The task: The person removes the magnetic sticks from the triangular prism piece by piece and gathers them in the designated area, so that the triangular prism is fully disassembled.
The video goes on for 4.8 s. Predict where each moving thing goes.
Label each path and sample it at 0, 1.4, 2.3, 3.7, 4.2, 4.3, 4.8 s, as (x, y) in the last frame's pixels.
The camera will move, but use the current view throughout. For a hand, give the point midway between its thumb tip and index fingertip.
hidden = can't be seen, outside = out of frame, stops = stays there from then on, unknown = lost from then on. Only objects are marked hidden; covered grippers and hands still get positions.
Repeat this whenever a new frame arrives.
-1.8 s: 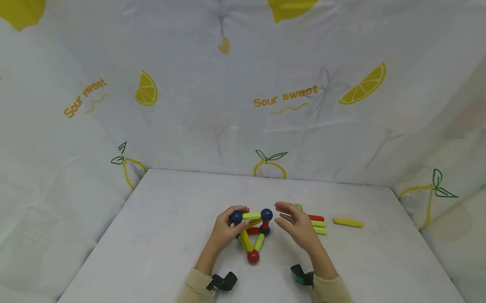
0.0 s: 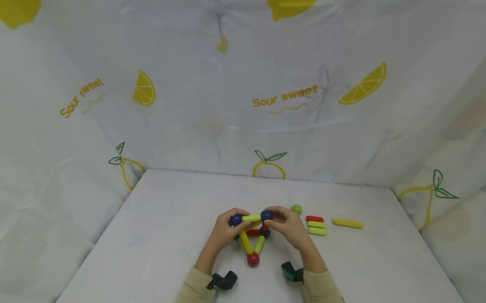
blue magnetic ball: (267, 215) (268, 216) (268, 214) (277, 206) (277, 207) stops
right hand: (270, 217) (273, 216) (272, 214) (282, 206) (284, 206) (285, 205) (264, 212)

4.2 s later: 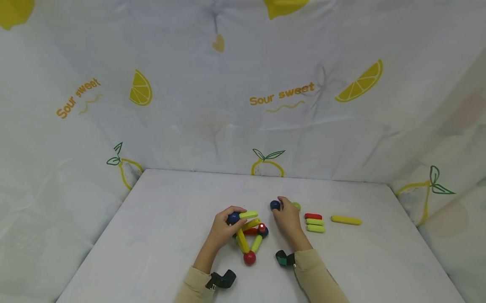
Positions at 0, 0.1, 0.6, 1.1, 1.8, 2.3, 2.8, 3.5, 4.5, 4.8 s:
short lime green magnetic stick: (248, 215) (248, 215) (248, 215) (248, 215) (268, 209) (308, 219) (319, 232) stops
right hand: (282, 204) (283, 203) (263, 211) (257, 215) (276, 210) (317, 219) (328, 231) (331, 235) (287, 230) (272, 228)

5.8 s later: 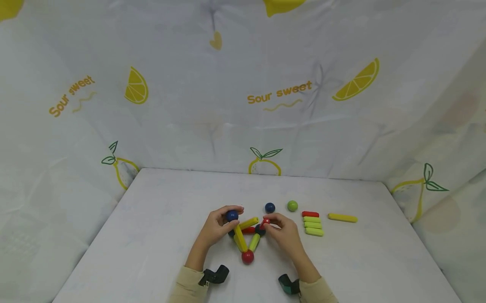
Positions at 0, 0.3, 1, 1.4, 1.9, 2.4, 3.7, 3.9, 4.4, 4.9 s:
short red magnetic stick: (265, 223) (266, 223) (310, 228) (317, 238) stops
long yellow magnetic stick: (249, 223) (249, 223) (249, 223) (249, 223) (249, 223) (249, 223) (249, 222) (252, 217) (287, 214) (333, 215)
right hand: (269, 222) (275, 219) (320, 224) (327, 236) (331, 238) (319, 226) (258, 220) (263, 219) (300, 214) (346, 215)

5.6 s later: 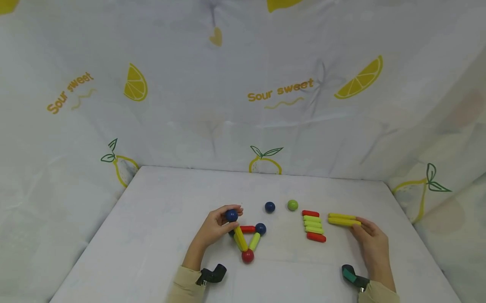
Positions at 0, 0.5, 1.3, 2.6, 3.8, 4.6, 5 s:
left hand: (245, 217) (245, 217) (245, 217) (245, 223) (249, 229) stops
right hand: (361, 222) (366, 223) (366, 216) (263, 230) stops

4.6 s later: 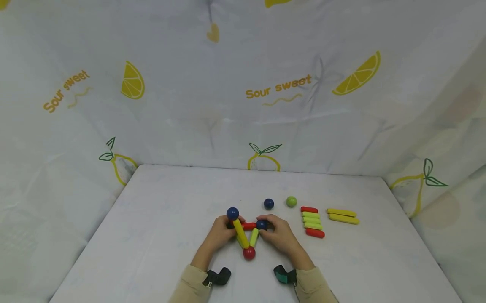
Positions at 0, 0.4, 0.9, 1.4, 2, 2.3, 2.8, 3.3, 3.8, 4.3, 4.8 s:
blue magnetic ball: (262, 225) (262, 226) (269, 221) (281, 212) stops
right hand: (264, 226) (264, 227) (273, 221) (285, 210) (288, 208) (280, 206) (249, 212) (241, 210) (240, 212) (242, 211) (244, 210)

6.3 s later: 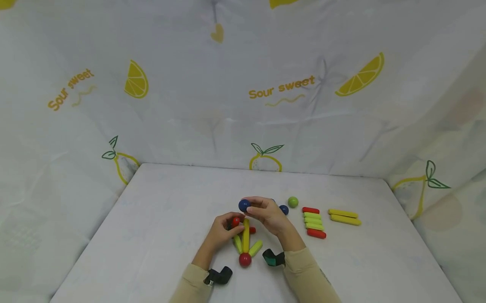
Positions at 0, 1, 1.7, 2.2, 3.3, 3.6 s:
blue magnetic ball: (245, 205) (297, 213) (291, 214) stops
right hand: (250, 206) (303, 213) (300, 213) (298, 211) (239, 222) (240, 221)

